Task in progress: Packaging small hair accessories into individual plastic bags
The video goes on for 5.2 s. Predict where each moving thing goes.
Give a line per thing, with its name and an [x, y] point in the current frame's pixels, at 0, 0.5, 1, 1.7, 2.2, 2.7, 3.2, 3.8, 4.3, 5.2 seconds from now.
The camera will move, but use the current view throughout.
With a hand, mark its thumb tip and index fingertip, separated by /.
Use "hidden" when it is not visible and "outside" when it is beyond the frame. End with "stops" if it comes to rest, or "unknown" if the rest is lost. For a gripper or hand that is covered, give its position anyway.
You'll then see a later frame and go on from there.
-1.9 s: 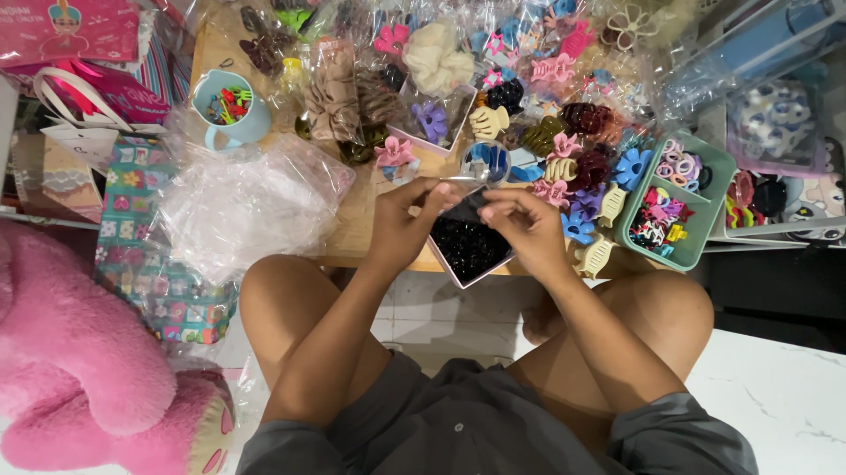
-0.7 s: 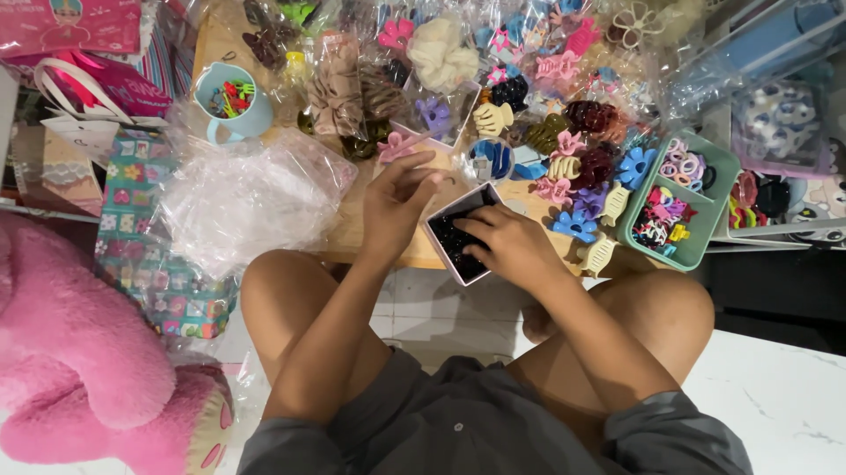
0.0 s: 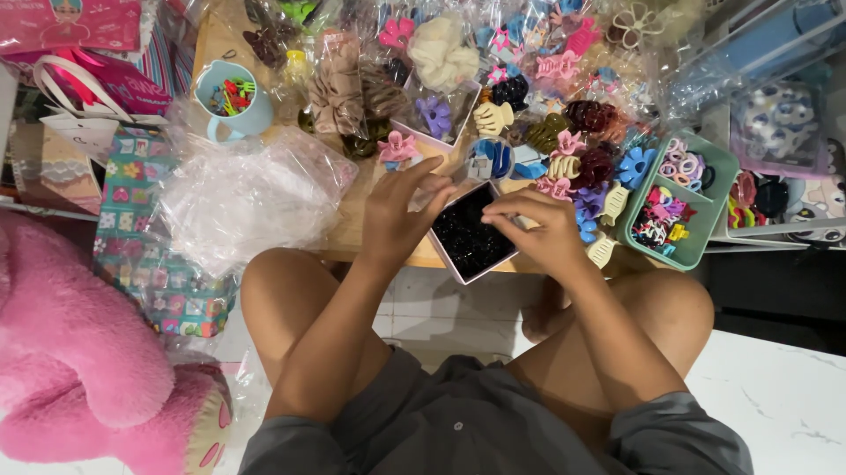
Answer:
small clear plastic bag: [436, 189] [450, 193] [459, 195] [466, 193] [466, 193] [457, 190] [454, 196] [454, 197] [458, 198] [467, 190]
left hand: [453, 189]/[442, 159] [457, 196]/[450, 166] [466, 201]/[466, 177] [478, 211]/[469, 178] [477, 214]/[468, 178] [469, 209]/[461, 167] [472, 215]/[455, 151] [469, 206]/[454, 152] [472, 209]/[460, 157] [467, 209]/[464, 155]
right hand: [482, 218]/[481, 214] [487, 207]/[492, 204] [480, 195]/[478, 196] [482, 176]/[476, 179] [481, 172]/[476, 175] [472, 187]/[468, 191] [474, 187]/[467, 189] [474, 203]/[468, 186] [488, 195]/[471, 190] [480, 195]/[474, 192]

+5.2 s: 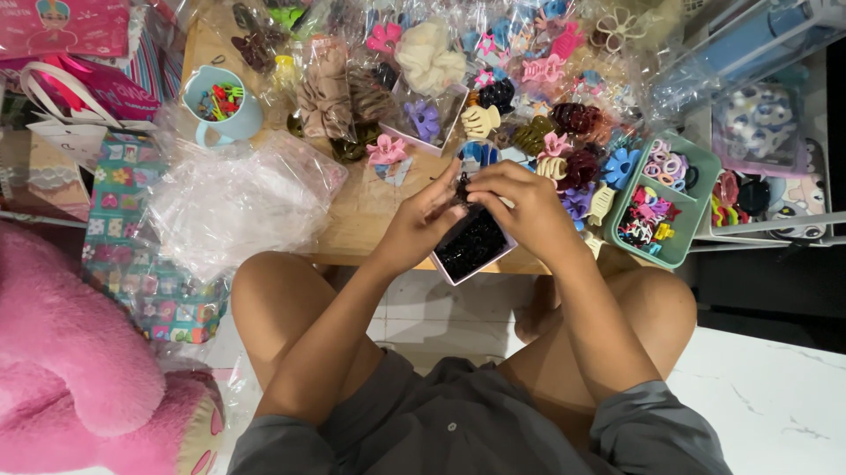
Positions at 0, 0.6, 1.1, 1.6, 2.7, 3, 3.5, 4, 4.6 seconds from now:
small clear plastic bag: [459, 191] [460, 204] [463, 205] [449, 224] [429, 181] stops
left hand: [458, 211]/[455, 157] [476, 223]/[463, 166] [474, 224]/[479, 194] [467, 255]/[480, 202] [446, 209]/[442, 148] [447, 210]/[443, 148] stops
right hand: [471, 196]/[465, 193] [476, 199]/[473, 197] [471, 207]/[467, 206] [456, 228]/[449, 214] [448, 243]/[450, 214] [450, 242]/[451, 223] [451, 233]/[455, 225] [457, 223]/[457, 216] [465, 217]/[459, 208]

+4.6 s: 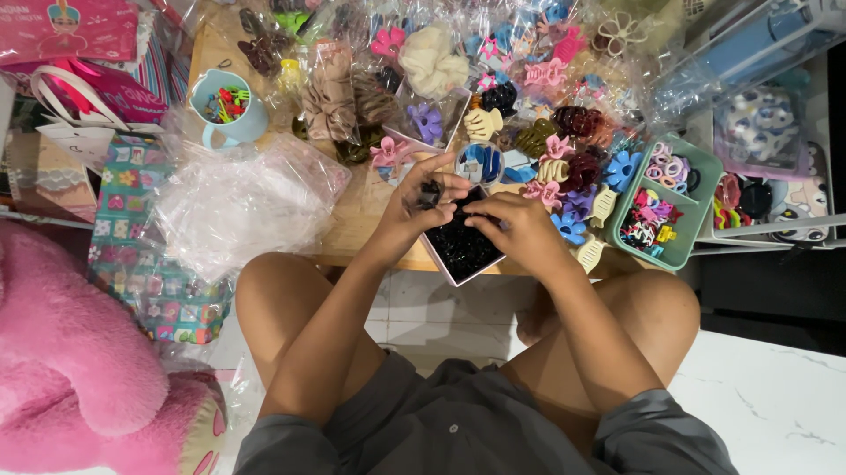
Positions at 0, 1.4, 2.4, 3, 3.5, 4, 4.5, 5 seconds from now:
small clear plastic bag: [435, 189] [445, 196] [424, 165] [450, 191] [443, 203] [430, 172] [433, 182] [448, 198]
left hand: [454, 215]/[451, 155] [468, 234]/[463, 163] [435, 177]/[422, 139] [460, 206]/[455, 181] [462, 211]/[457, 185] [445, 183]/[435, 163] [455, 196]/[441, 166] [464, 210]/[458, 177]
right hand: [468, 221]/[462, 211] [458, 199]/[461, 191] [465, 249]/[463, 236] [474, 194]/[470, 183] [456, 198]/[450, 188] [452, 248]/[452, 229] [459, 239]/[457, 233] [492, 190]/[481, 184]

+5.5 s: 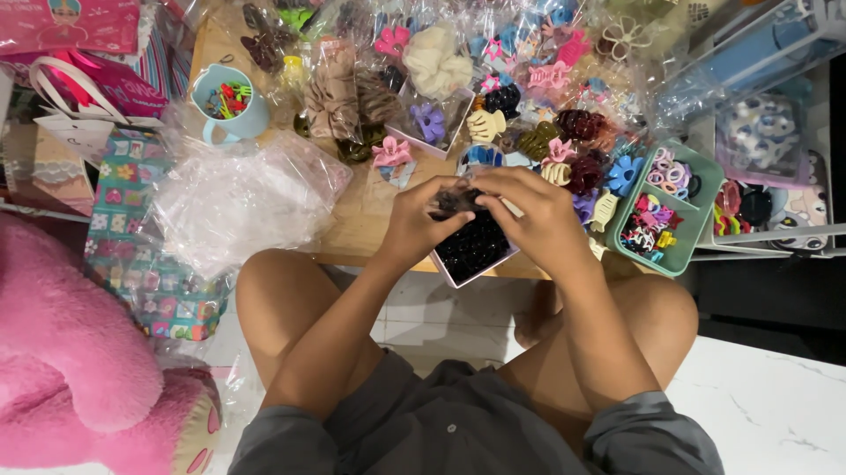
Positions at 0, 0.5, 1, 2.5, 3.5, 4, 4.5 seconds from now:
small clear plastic bag: [453, 199] [443, 184] [441, 179] [456, 190] [449, 193] stops
left hand: [470, 215]/[467, 183] [459, 194]/[447, 169] [461, 190]/[448, 165] [467, 209]/[455, 168] [467, 208]/[459, 171] stops
right hand: [479, 195]/[469, 183] [470, 238]/[467, 219] [467, 241]/[462, 232] [508, 195]/[500, 186] [492, 192]/[472, 185] [451, 225]/[454, 198] [438, 231]/[461, 198]

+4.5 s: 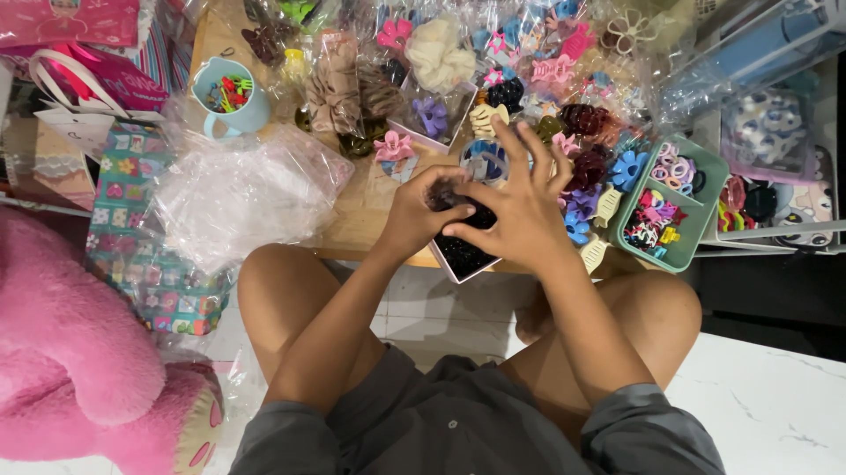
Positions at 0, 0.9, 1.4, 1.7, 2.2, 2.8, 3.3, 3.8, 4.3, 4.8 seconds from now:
small clear plastic bag: [447, 193] [437, 173] [440, 172] [442, 173] [441, 175] [447, 180] [454, 190] [451, 184] [444, 172] [446, 180]
left hand: [471, 210]/[464, 168] [444, 168]/[436, 149] [457, 188]/[436, 145] [457, 189]/[438, 148] [458, 195]/[440, 150] [461, 197]/[448, 154] [465, 205]/[460, 163] [466, 200]/[458, 165] [449, 172]/[441, 160] [461, 196]/[449, 153]
right hand: [441, 227]/[464, 195] [455, 255]/[451, 226] [460, 236]/[460, 230] [460, 243]/[457, 220] [458, 239]/[453, 232] [480, 209]/[474, 202] [480, 184]/[468, 181] [503, 171]/[485, 164] [470, 235]/[473, 214] [466, 231]/[463, 224]

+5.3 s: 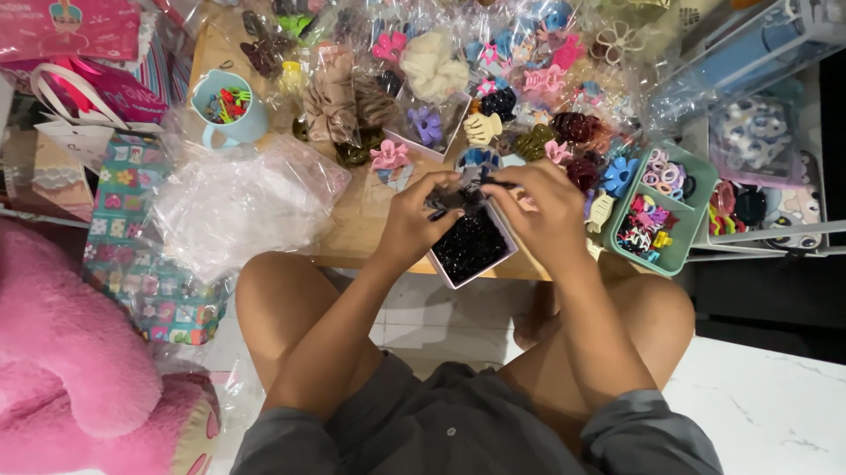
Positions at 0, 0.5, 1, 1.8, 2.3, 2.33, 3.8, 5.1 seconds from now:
small clear plastic bag: [456, 194] [452, 194] [451, 196] [450, 203] [450, 201] [451, 201] [430, 172] [452, 190]
left hand: [460, 212]/[459, 176] [458, 207]/[458, 174] [460, 207]/[457, 176] [472, 217]/[467, 178] [472, 214]/[465, 175] [471, 213]/[464, 174] [447, 186]/[422, 148] [460, 206]/[454, 167]
right hand: [486, 186]/[492, 178] [475, 198]/[476, 186] [471, 217]/[479, 190] [451, 232]/[473, 199] [458, 225]/[481, 195] [459, 224]/[481, 192] [455, 257]/[455, 234] [495, 192]/[476, 185]

